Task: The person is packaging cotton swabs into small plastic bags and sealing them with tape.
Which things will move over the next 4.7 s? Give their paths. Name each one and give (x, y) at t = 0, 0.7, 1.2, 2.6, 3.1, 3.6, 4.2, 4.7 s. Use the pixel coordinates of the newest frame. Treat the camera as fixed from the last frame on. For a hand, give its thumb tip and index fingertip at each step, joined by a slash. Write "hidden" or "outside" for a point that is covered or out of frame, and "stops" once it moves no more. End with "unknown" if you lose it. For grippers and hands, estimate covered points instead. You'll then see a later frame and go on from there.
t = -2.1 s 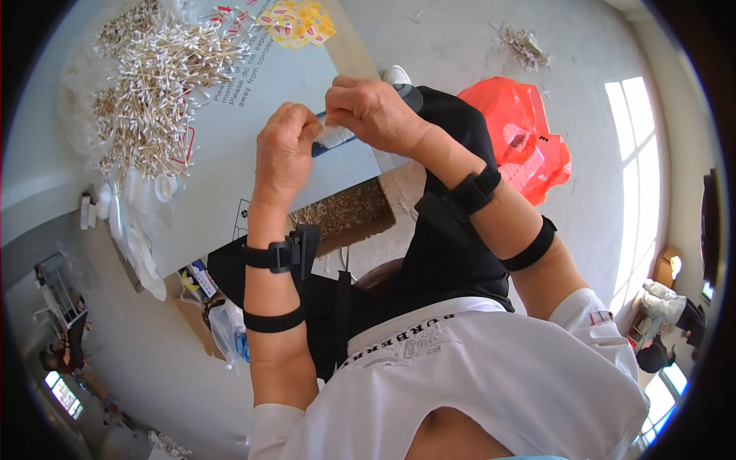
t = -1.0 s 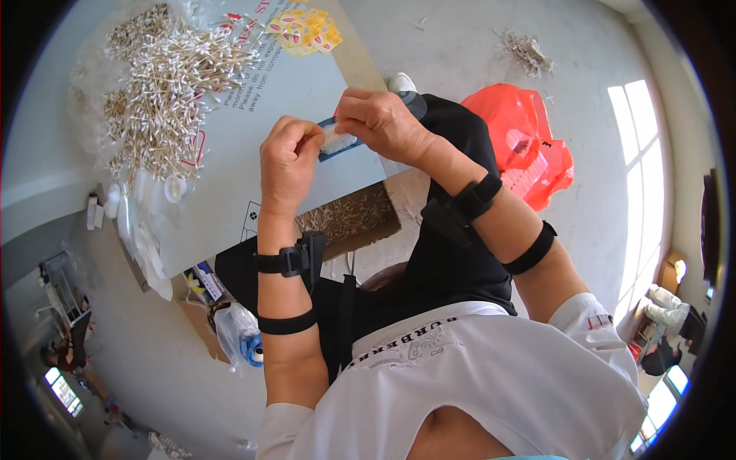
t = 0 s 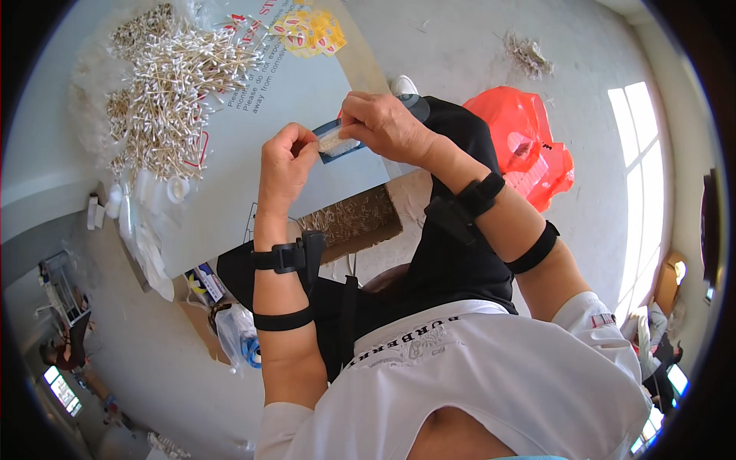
clear bag of cotton swabs with yellow label: (335, 141) (338, 143) (339, 140) (343, 137) (347, 141) (344, 144) (353, 147) (340, 134)
left hand: (314, 143)/(313, 146) (321, 144)/(319, 144) (319, 143)/(317, 143) (338, 149)/(335, 137) (334, 139)/(335, 134) (315, 145)/(316, 144) (330, 143)/(331, 139) (319, 162)/(322, 161)
right hand: (344, 134)/(354, 127) (344, 138)/(352, 126) (375, 125)/(373, 117) (350, 146)/(349, 134) (348, 135)/(350, 130) (349, 134)/(356, 130) (354, 136)/(361, 132) (361, 150)/(367, 145)

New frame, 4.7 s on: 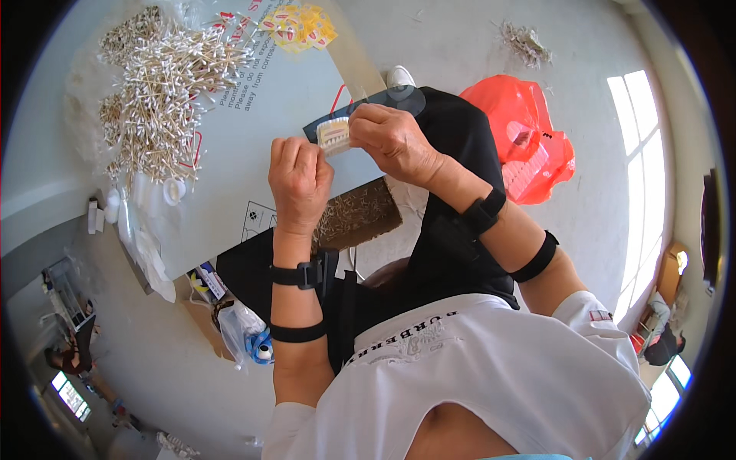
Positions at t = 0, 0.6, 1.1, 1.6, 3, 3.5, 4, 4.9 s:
clear bag of cotton swabs with yellow label: (335, 135) (339, 154) (333, 153) (345, 193) (382, 219) (372, 208) (358, 202) (337, 162)
left hand: (315, 164)/(318, 163) (361, 197)/(348, 149) (320, 160)/(306, 154) (374, 208)/(350, 175) (355, 259)/(361, 226) (373, 225)/(367, 206) (357, 206)/(346, 188) (340, 163)/(332, 156)
right hand: (357, 150)/(362, 145) (380, 176)/(379, 172) (350, 157)/(364, 150) (357, 200)/(355, 180) (377, 222)/(378, 190) (387, 186)/(369, 181) (373, 217)/(365, 192) (348, 166)/(343, 152)

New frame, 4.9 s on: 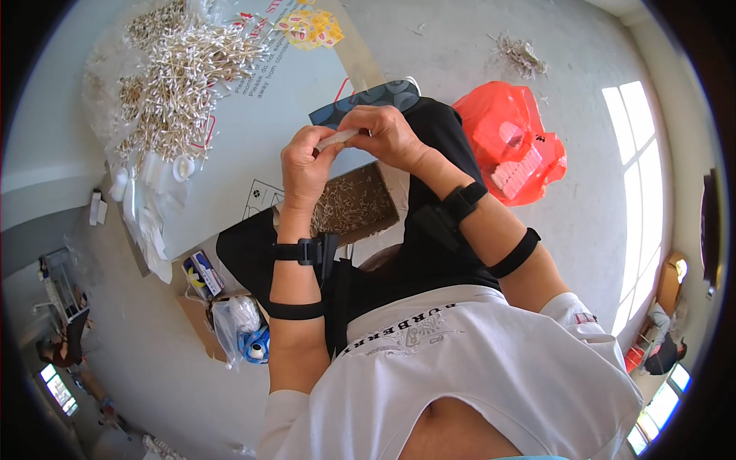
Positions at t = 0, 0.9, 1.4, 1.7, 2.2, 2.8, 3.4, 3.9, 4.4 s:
left hand: (341, 141)/(333, 133) (339, 134)/(337, 132) (332, 131)/(339, 125) (327, 131)/(333, 124) (338, 131)/(333, 124) (340, 136)/(335, 128) (323, 128)/(322, 127) (349, 145)/(343, 132) (330, 147)/(341, 140)
right hand: (347, 143)/(344, 130) (348, 138)/(345, 130) (347, 135)/(345, 126) (349, 134)/(346, 125) (347, 132)/(347, 124) (346, 133)/(345, 128) (345, 120)/(348, 117) (360, 105)/(363, 112) (366, 135)/(366, 136)

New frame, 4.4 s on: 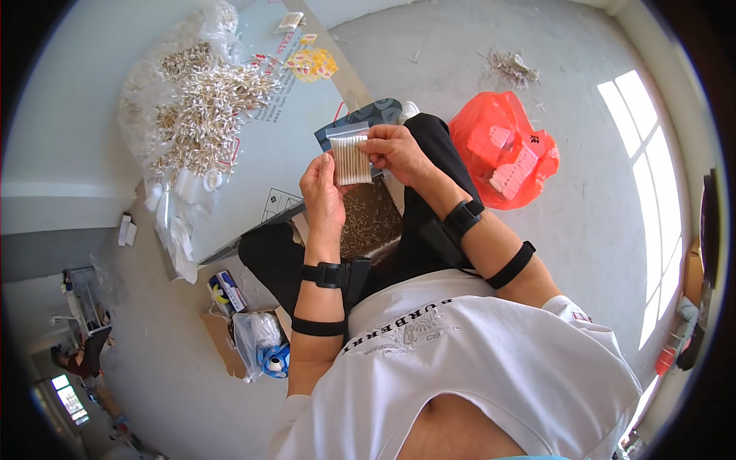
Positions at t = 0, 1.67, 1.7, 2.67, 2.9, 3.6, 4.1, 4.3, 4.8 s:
clear bag of cotton swabs with yellow label: (351, 156) (345, 158) (344, 159) (278, 45) stops
empty clear zip bag: hidden hidden hidden hidden hidden (217, 206) (210, 219) (201, 218) (261, 175)
left hand: (330, 154)/(340, 150) (333, 157)/(332, 154) (330, 158)/(329, 155) (280, 70)/(281, 70) (274, 136)/(274, 138) (219, 211)/(210, 212) (213, 223)/(212, 228) (199, 221)/(200, 225) (260, 185)/(255, 188)
right hand: (358, 143)/(359, 144) (351, 151)/(353, 147) (352, 151)/(354, 147) (353, 139)/(350, 135) (347, 145)/(345, 141) (346, 158)/(342, 158) (342, 156)/(341, 155) (340, 156)/(339, 155) (279, 158)/(281, 166)

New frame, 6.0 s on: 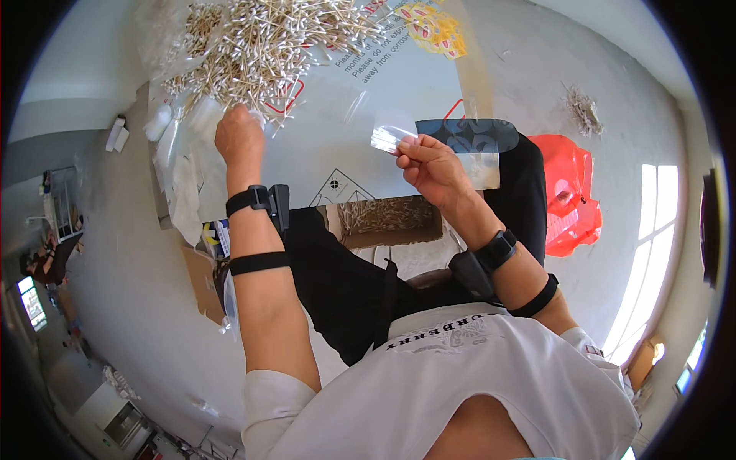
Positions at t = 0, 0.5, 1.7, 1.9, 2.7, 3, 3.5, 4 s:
empty clear zip bag: (390, 139) (404, 147) (494, 171) (501, 157) (509, 127) (507, 129) (496, 137) (498, 140)
left hand: (245, 117)/(246, 120) (401, 152)/(398, 164) (477, 170)/(469, 175) (481, 160)/(487, 153) (501, 115)/(506, 111) (493, 118)/(498, 115) (475, 117)/(475, 114) (429, 109)/(431, 93)
right hand: (403, 142)/(409, 144) (414, 158)/(419, 159) (489, 178)/(489, 179) (486, 181)/(494, 182) (504, 130)/(503, 134) (499, 135)/(497, 140) (469, 149)/(471, 157) (486, 162)/(492, 168)

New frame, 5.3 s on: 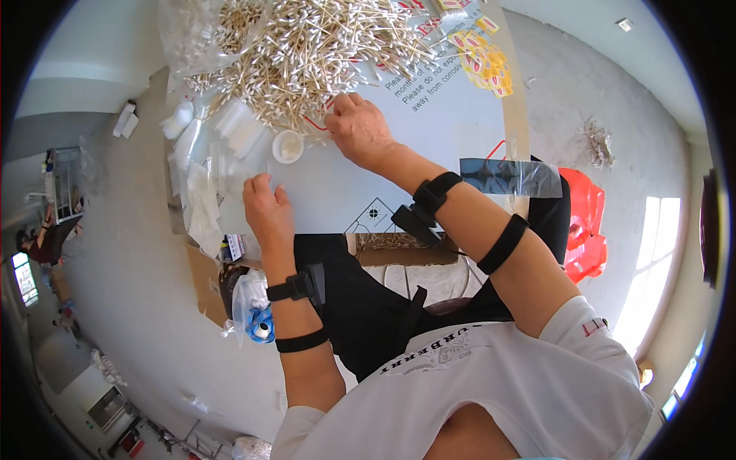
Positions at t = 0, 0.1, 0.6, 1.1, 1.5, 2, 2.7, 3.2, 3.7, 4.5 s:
small bunch of cotton swabs: (325, 129) (333, 142) (411, 150) (420, 160) (435, 158) (437, 173) (436, 176) (405, 170) stops
few loose cotton swabs: hidden hidden hidden hidden hidden hidden hidden hidden (344, 78) (407, 117)
left hand: (281, 190)/(271, 177) (305, 194)/(295, 179) (361, 146)/(349, 143) (377, 135)/(379, 131) (403, 129)/(403, 126) (414, 185)/(399, 147) (415, 196)/(398, 159) (380, 167)/(367, 134) (346, 123)/(330, 87) (396, 132)/(387, 107)
right hand: (337, 133)/(334, 127) (354, 138)/(354, 135) (419, 156)/(423, 151) (424, 161)/(429, 160) (430, 169)/(432, 157) (440, 177)/(443, 160) (428, 185)/(431, 163) (409, 154)/(416, 133) (350, 85)/(353, 80) (444, 138)/(442, 121)

